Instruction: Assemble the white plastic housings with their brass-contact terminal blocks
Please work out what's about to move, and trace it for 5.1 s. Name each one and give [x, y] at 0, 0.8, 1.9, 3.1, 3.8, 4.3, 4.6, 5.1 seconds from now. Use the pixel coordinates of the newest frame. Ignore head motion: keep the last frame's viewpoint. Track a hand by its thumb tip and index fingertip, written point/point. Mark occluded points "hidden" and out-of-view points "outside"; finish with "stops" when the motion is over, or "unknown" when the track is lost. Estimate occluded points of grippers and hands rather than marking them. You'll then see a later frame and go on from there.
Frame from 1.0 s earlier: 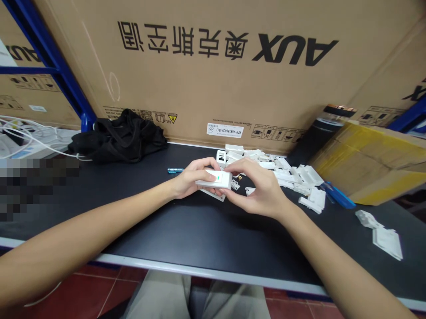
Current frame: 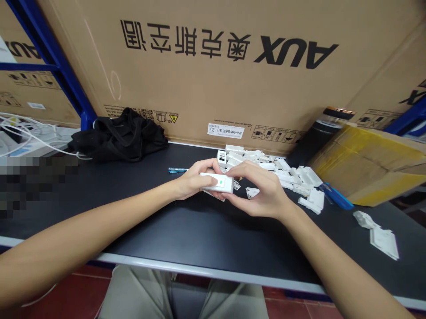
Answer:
white housing with green indicator: [217, 183] [218, 183] [221, 181] [240, 162] [229, 170] [224, 182] stops
left hand: [223, 184]/[219, 176] [219, 184]/[221, 176] [225, 181]/[224, 174] [206, 187]/[209, 169] [211, 196]/[212, 177] [209, 189]/[211, 169] stops
right hand: [226, 194]/[227, 182] [227, 192]/[226, 182] [230, 190]/[228, 180] [246, 175]/[254, 163] [237, 181]/[243, 171] [231, 197]/[232, 186] stops

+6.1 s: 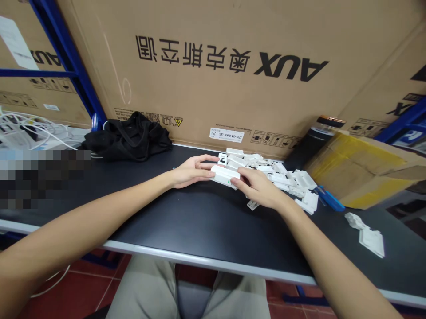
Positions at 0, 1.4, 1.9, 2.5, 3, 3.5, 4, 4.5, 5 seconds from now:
white housing with green indicator: [225, 175] [226, 176] [226, 176] [225, 175] [226, 178] [255, 155] [244, 161] [225, 184] [228, 184]
small blue screwdriver: [176, 170] [176, 170] [176, 170] [176, 170] [176, 170] [176, 170] [176, 170] [176, 170] [191, 169]
left hand: [215, 175]/[219, 161] [217, 177]/[221, 171] [217, 177]/[221, 170] [218, 177]/[220, 170] [219, 176]/[220, 171] [219, 165]/[217, 170] [213, 176]/[212, 177] [216, 196]/[225, 173] [187, 170]/[194, 166]
right hand: [231, 178]/[242, 186] [231, 178]/[242, 188] [231, 177]/[241, 186] [230, 175]/[242, 188] [230, 177]/[234, 173] [247, 162]/[249, 157] [242, 165]/[247, 164] [222, 191]/[226, 187] [228, 184]/[226, 173]

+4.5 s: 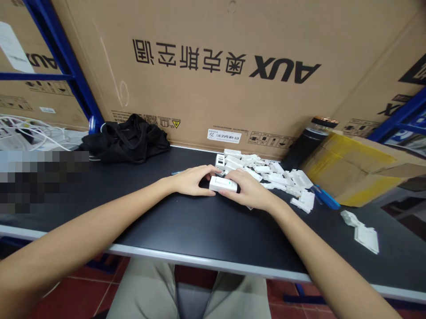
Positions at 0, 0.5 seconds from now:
small blue screwdriver: [177, 173] [189, 171]
left hand: [214, 196]/[222, 174] [185, 171]/[192, 167]
right hand: [220, 192]/[224, 187] [226, 185]/[224, 174]

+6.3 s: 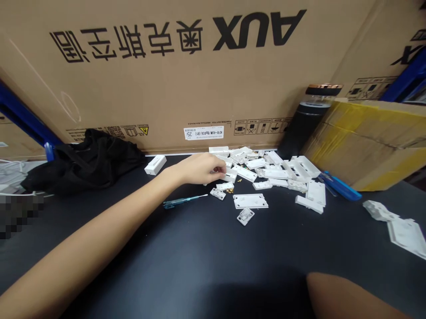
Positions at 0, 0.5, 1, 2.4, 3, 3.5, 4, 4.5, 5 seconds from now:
long white plate with holes: [250, 201] [250, 201] [250, 201] [230, 208] [222, 248] [226, 241] [225, 220] [226, 224] [225, 258]
long white plate with holes: [244, 174] [244, 174] [244, 174] [244, 174] [244, 174] [244, 174] [245, 174] [245, 174] [233, 197]
small square white plate: [246, 215] [246, 215] [246, 215] [240, 217] [242, 196] [236, 190] stops
left hand: [223, 174]/[223, 176] [215, 164]/[218, 165] [206, 175]/[207, 179] [223, 215]/[213, 218] [219, 218]/[210, 223] [213, 212]/[218, 211] [208, 203]/[213, 202] [213, 209]/[216, 212] [211, 232]/[211, 237]

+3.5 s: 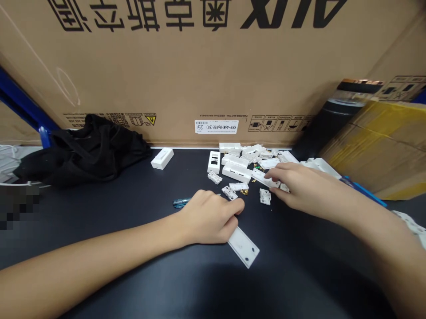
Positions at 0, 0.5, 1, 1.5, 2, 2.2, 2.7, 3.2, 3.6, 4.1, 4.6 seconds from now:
long white plate with holes: [242, 245] [240, 223] [243, 228] [244, 265] [245, 263] [246, 252] [238, 251] [241, 243] [236, 240] stops
long white plate with holes: [265, 179] [266, 177] [267, 175] [256, 200] [239, 195] [248, 191] [242, 197] [247, 198] stops
white housing with slots: [236, 174] [236, 174] [236, 174] [236, 174] [236, 174] [236, 174] [236, 174] [236, 174] [236, 174] [243, 168] [262, 167]
left hand: [228, 213]/[233, 213] [222, 203]/[227, 202] [229, 211]/[231, 214] [227, 236]/[228, 242] [228, 236]/[229, 242] [228, 228]/[233, 232] [225, 227]/[224, 224] [226, 219]/[222, 216] [225, 200]/[224, 204] [223, 199]/[222, 201] [227, 197]/[224, 200]

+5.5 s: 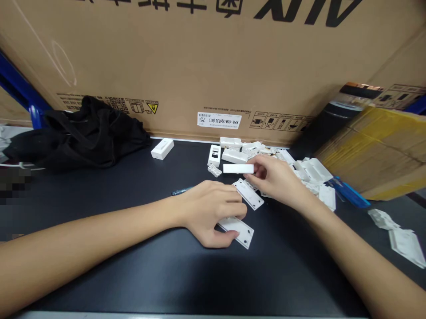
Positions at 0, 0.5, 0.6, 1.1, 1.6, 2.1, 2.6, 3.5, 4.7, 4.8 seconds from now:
long white plate with holes: [236, 229] [239, 237] [239, 236] [240, 232] [220, 167] [202, 169] [199, 172] stops
long white plate with holes: [248, 194] [248, 194] [248, 194] [248, 194] [248, 194] [248, 194] [249, 193] [241, 209] [251, 215] [252, 215]
left hand: [235, 231]/[235, 222] [239, 248]/[244, 234] [240, 244]/[243, 233] [240, 240]/[239, 231] [223, 175]/[214, 169] [209, 169]/[198, 166] [236, 205]/[241, 198] [224, 195]/[235, 197] [238, 213]/[238, 221] [235, 211]/[238, 221]
right hand: [248, 174]/[250, 173] [268, 163]/[266, 166] [274, 163]/[275, 169] [257, 190]/[256, 189] [256, 190]/[243, 186] [256, 183]/[252, 184] [267, 177]/[261, 181] [256, 191]/[252, 190] [252, 192]/[251, 194] [252, 193]/[250, 194]

